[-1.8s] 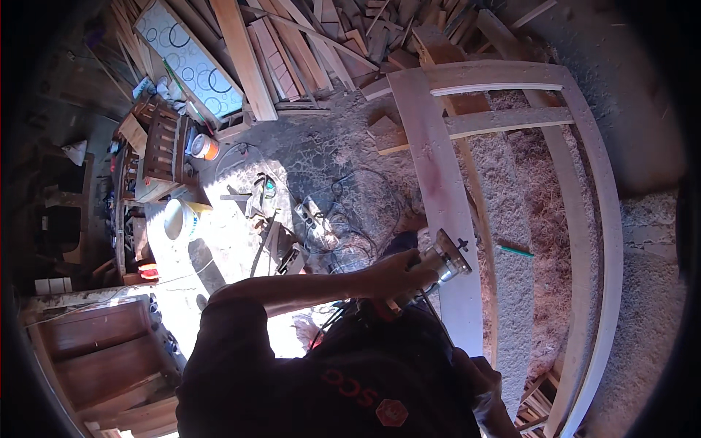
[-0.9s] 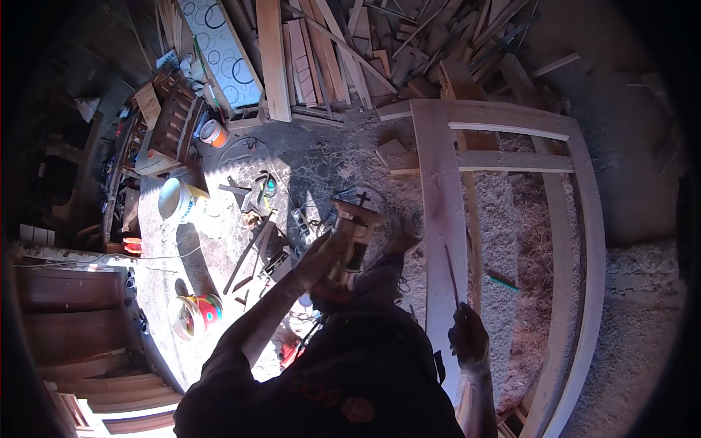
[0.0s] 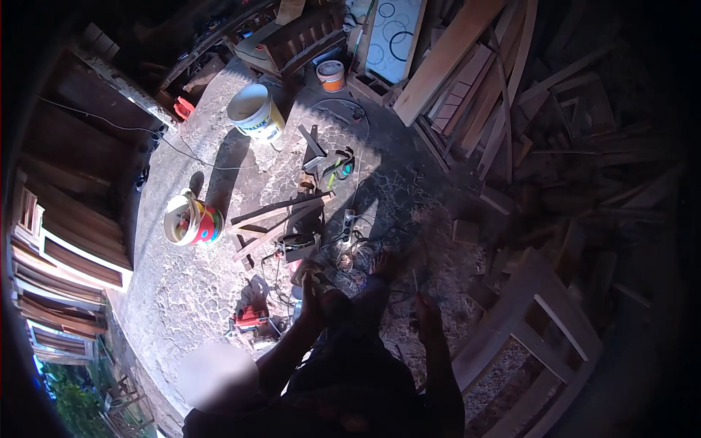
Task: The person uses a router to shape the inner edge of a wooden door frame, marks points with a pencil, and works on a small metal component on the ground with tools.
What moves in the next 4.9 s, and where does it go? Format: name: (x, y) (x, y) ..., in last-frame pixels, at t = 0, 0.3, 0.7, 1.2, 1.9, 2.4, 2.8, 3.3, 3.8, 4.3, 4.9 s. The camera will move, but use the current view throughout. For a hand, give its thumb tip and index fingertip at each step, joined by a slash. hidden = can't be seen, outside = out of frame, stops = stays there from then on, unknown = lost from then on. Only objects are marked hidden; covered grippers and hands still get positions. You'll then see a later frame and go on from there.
handheld trim router: (322, 291) (314, 283) (316, 274) (389, 206) (464, 185) (546, 176) (471, 156) (502, 105) (526, 150) (520, 193) (517, 208)
red-handled screwdriver: (417, 293) (400, 266) (365, 209) (333, 189) stops
black router power cord with plug: hidden hidden hidden (414, 273) (398, 227) (379, 91) (442, 96) (430, 185) (448, 220) (418, 229) (401, 265)
left hand: (305, 274)/(331, 283) (292, 274)/(318, 275) (292, 268)/(317, 266) (363, 194)/(399, 192) (385, 188)/(430, 232) (374, 115)/(389, 127) (438, 103)/(450, 106) (422, 186)/(422, 189) (424, 225)/(426, 215) (392, 231)/(391, 212) (366, 264)/(370, 252)
right hand: (419, 296)/(416, 296) (395, 259)/(393, 256) (361, 203)/(366, 191) (416, 208)/(408, 185) (491, 195)/(497, 163) (548, 200)/(548, 178) (495, 169)/(458, 153) (529, 115)/(483, 94) (538, 149)/(517, 133) (522, 195)/(520, 187) (526, 216)/(511, 201)

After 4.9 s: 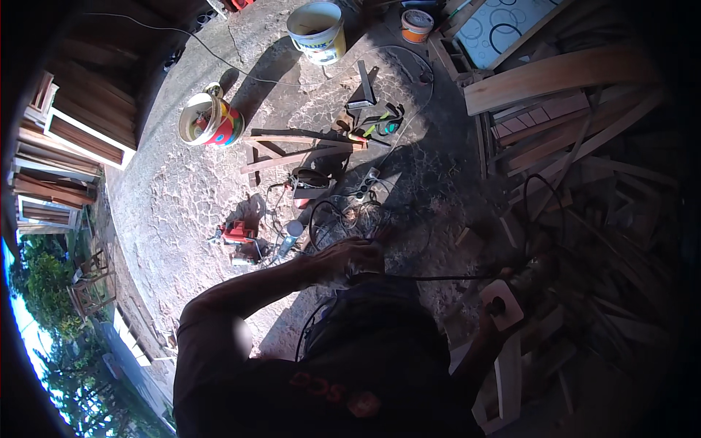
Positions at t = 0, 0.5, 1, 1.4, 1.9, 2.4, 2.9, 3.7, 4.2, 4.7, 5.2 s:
handheld trim router: (524, 287) (503, 270) (524, 272) (547, 258) (520, 270) (476, 250) (438, 242) (418, 241) (418, 239) (415, 234) (414, 233)
black router power cord with plug: (400, 277) (377, 209) (360, 231) (343, 227) (336, 172) (436, 261) (414, 252) (389, 242) (386, 245) (384, 240) (385, 238)
left hand: (370, 278)/(379, 269) (359, 212)/(353, 215) (298, 248)/(291, 255) (210, 233)/(202, 241) (351, 200)/(358, 190) (440, 254)/(446, 238) (410, 263)/(409, 261) (365, 172)/(359, 183) (363, 177)/(358, 180) (366, 173)/(360, 177) (363, 170)/(357, 173)
right hand: (526, 299)/(523, 277) (519, 285)/(509, 260) (534, 285)/(529, 263) (554, 272)/(551, 258) (532, 274)/(537, 259) (454, 267)/(475, 254) (433, 249)/(438, 240) (410, 244)/(407, 239) (415, 245)/(409, 239) (413, 240)/(409, 233) (412, 238)/(408, 232)

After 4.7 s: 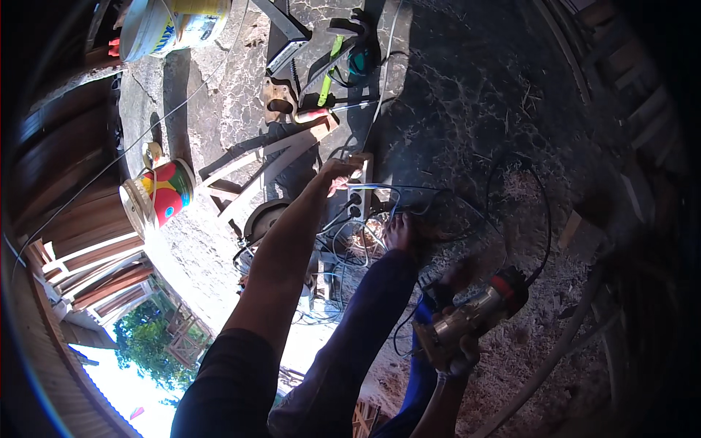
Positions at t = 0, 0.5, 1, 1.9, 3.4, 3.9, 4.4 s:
black router power cord with plug: (427, 296) (428, 292) (427, 288) (441, 282) (435, 275) stops
white power plug: (357, 163) (350, 158) (350, 156) (430, 90) stops
left hand: (363, 167)/(355, 176) (355, 163)/(348, 172) (358, 157)/(352, 171) (426, 256)/(430, 268) (340, 216)/(342, 211) (322, 205)/(320, 202) (320, 203)/(312, 199)
right hand: (468, 341)/(464, 306) (466, 335)/(462, 301) (465, 332)/(460, 300) (476, 337)/(471, 295) (486, 335)/(472, 299) stops

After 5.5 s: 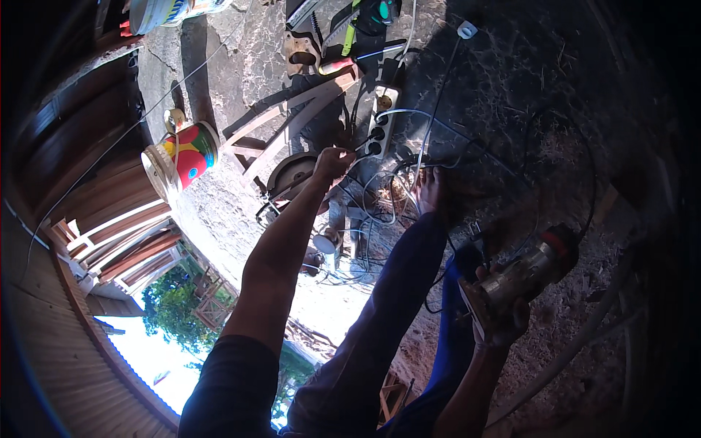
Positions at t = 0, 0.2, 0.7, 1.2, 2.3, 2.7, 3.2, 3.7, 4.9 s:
handheld trim router: (520, 276) (519, 274) (519, 277) (515, 273) (504, 270) (503, 269) (500, 270) (522, 285) (558, 286)
black router power cord with plug: (475, 234) (474, 234) (474, 237) (467, 236) (456, 244) (457, 238) (460, 240) (388, 186) (366, 159)
left hand: (355, 157)/(353, 158) (373, 164)/(364, 155) (385, 154)/(371, 151) (387, 158)/(376, 166) (406, 209)/(412, 217) (382, 174)/(376, 171) (458, 228)/(464, 250) (395, 194)/(399, 201) (369, 166)/(365, 169)
right hand: (526, 305)/(506, 265) (525, 305)/(507, 264) (521, 305)/(506, 264) (518, 304)/(502, 264) (501, 299)/(496, 261) (500, 299)/(494, 260) (497, 297)/(491, 262) (495, 304)/(508, 266) (529, 288)/(568, 281)

